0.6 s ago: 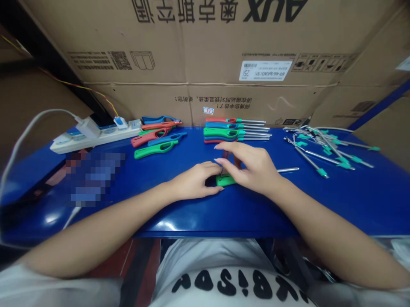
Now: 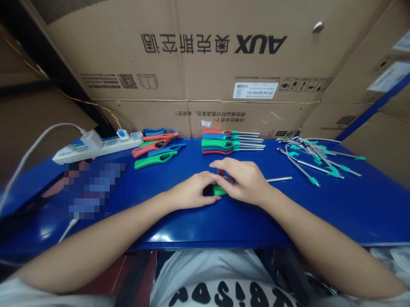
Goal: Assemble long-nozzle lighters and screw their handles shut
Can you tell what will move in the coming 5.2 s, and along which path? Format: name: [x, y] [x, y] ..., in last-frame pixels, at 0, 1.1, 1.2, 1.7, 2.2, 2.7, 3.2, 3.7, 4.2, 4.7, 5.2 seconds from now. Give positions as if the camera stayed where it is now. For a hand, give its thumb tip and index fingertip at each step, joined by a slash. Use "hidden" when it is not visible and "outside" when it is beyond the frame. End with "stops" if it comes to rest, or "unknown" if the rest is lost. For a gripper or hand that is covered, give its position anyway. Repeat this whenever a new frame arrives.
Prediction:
green long-nozzle lighter: [223, 191] [226, 190] [227, 189] [226, 189] [227, 190] [226, 190] [237, 186] [237, 177] [224, 126] [233, 150] [224, 158]
small red-handled screwdriver: [224, 174] [222, 168] [226, 169] [227, 173] [225, 168] [222, 170] [282, 133] [288, 143] [277, 150] [277, 156] [282, 157]
left hand: [218, 197]/[221, 189] [220, 199]/[219, 192] [220, 199]/[221, 190] [219, 198]/[222, 189] [219, 199]/[222, 190] [219, 199]/[222, 190] [216, 197]/[225, 180] [216, 176]/[223, 167] [208, 131]/[209, 124] [217, 155]/[216, 149] [210, 161]/[209, 155]
right hand: [215, 177]/[208, 167] [217, 170]/[207, 158] [216, 169]/[213, 161] [216, 174]/[212, 169] [219, 167]/[210, 158] [219, 168]/[206, 158] [273, 136]/[270, 133] [284, 145]/[280, 146] [273, 154]/[272, 154] [276, 165]/[273, 162] [285, 167]/[277, 162]

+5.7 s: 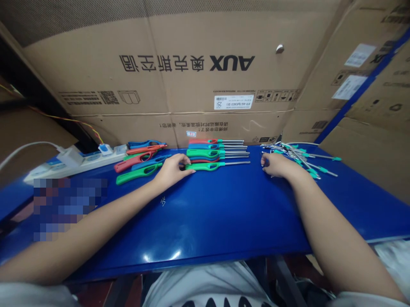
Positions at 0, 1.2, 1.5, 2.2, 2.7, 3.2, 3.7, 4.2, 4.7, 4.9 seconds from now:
green handle cover half: [138, 173] [148, 169] [143, 171] [165, 179] [210, 199] [209, 198] [205, 193] [199, 185] stops
green handle base half: hidden hidden hidden [167, 182] [214, 201] [214, 200] [210, 195] [213, 190] [209, 199] [210, 198]
left hand: [197, 170]/[190, 166] [143, 178]/[142, 166] [127, 184]/[131, 179] [155, 186]/[159, 179] [204, 206]/[209, 195] [197, 205]/[205, 189] [199, 200]/[203, 188] [194, 191]/[197, 184] [200, 192]/[199, 187] [205, 209]/[202, 199]
right hand: [268, 172]/[262, 167] [264, 169]/[262, 166] [267, 168]/[263, 164] [244, 158]/[241, 155] [241, 162]/[239, 164] [236, 164]/[234, 163] [219, 203]/[223, 188] [221, 195]/[228, 193] [222, 174]/[222, 177] [244, 158]/[249, 163]

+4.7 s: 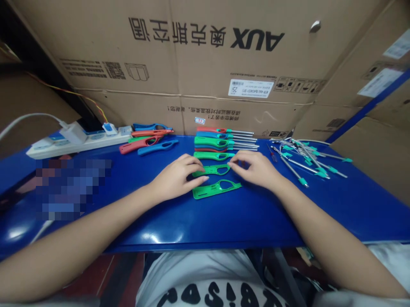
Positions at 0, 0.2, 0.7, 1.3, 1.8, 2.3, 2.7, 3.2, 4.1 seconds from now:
green handle base half: [216, 188] [217, 188] [217, 185] [210, 182] [206, 179] [210, 181] stops
metal nozzle with teal collar and wires: hidden hidden hidden [301, 149] [270, 150] [228, 179] [228, 181] [223, 183] [217, 185]
left hand: [207, 180]/[206, 175] [211, 197]/[208, 187] [207, 190]/[207, 183] [201, 186]/[201, 180] [198, 183]/[203, 168] [214, 184]/[215, 177] [213, 186]/[217, 182] [214, 189]/[217, 186] [214, 191]/[212, 188]
right hand: [231, 164]/[230, 167] [254, 150]/[258, 156] [286, 161]/[288, 160] [300, 157]/[299, 156] [262, 149]/[262, 150] [221, 184]/[220, 181] [219, 186]/[219, 184] [222, 186]/[218, 187] [227, 184]/[218, 184]

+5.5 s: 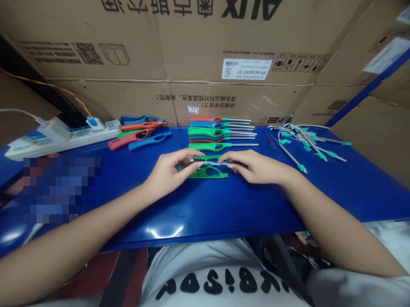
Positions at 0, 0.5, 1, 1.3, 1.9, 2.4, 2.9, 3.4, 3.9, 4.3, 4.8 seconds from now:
green handle base half: [206, 173] [206, 173] [206, 173] [206, 173] [205, 174] [206, 174] [206, 179] [206, 179] [205, 180] [204, 180] [202, 180]
metal nozzle with teal collar and wires: [224, 165] [225, 171] [227, 173] [226, 174] [224, 174] [223, 176] [225, 180] [224, 179] stops
left hand: [203, 164]/[203, 157] [203, 166]/[204, 163] [202, 168]/[203, 164] [200, 171]/[202, 170] [199, 171]/[199, 171] [197, 172]/[197, 172] [200, 176]/[201, 177] [199, 176]/[200, 179] [200, 177]/[203, 179] [200, 176]/[203, 178] [201, 171]/[203, 172]
right hand: [231, 166]/[219, 165] [228, 174]/[227, 174] [231, 175]/[228, 174] [231, 176]/[231, 176] [228, 174]/[229, 177] [228, 176]/[234, 182] [227, 185]/[235, 181] [226, 183]/[229, 174] [218, 183]/[219, 180] stops

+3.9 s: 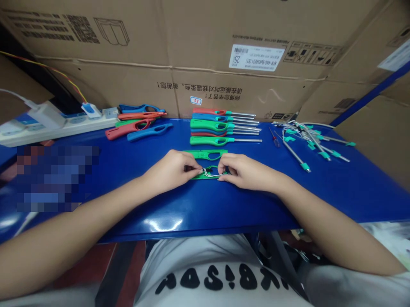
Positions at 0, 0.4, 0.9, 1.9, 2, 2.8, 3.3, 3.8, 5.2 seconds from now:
metal nozzle with teal collar and wires: [222, 175] [222, 175] [224, 174] [226, 174] [226, 174] [228, 173] [228, 173] [230, 169] [232, 173]
left hand: [202, 171]/[204, 173] [202, 170]/[204, 173] [203, 165]/[205, 167] [203, 167]/[204, 168] [203, 168]/[204, 169] [202, 173]/[204, 174] [200, 176]/[196, 178] [204, 180]/[210, 168] [207, 179]/[219, 175]

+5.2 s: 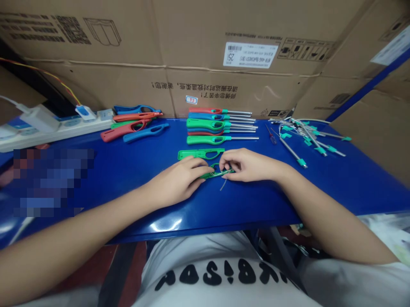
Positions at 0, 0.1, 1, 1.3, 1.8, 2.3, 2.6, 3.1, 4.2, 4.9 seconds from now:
metal nozzle with teal collar and wires: [229, 171] [229, 171] [229, 170] [229, 169] [231, 168] [250, 155] [250, 155] [250, 155] [250, 154] [245, 166]
left hand: [205, 178]/[216, 174] [204, 178]/[216, 176] [201, 177]/[212, 176] [202, 177]/[209, 174] [200, 177]/[206, 171] [206, 181]/[209, 170] [206, 182]/[210, 171] [207, 182]/[210, 173] [207, 183]/[213, 176] [206, 181]/[215, 174]
right hand: [225, 176]/[223, 173] [226, 177]/[223, 172] [227, 178]/[223, 173] [225, 178]/[224, 174] [224, 174]/[223, 175] [215, 175]/[220, 174] [216, 174]/[220, 174] [219, 175]/[220, 176] [217, 175]/[218, 176] [249, 142]/[240, 140]

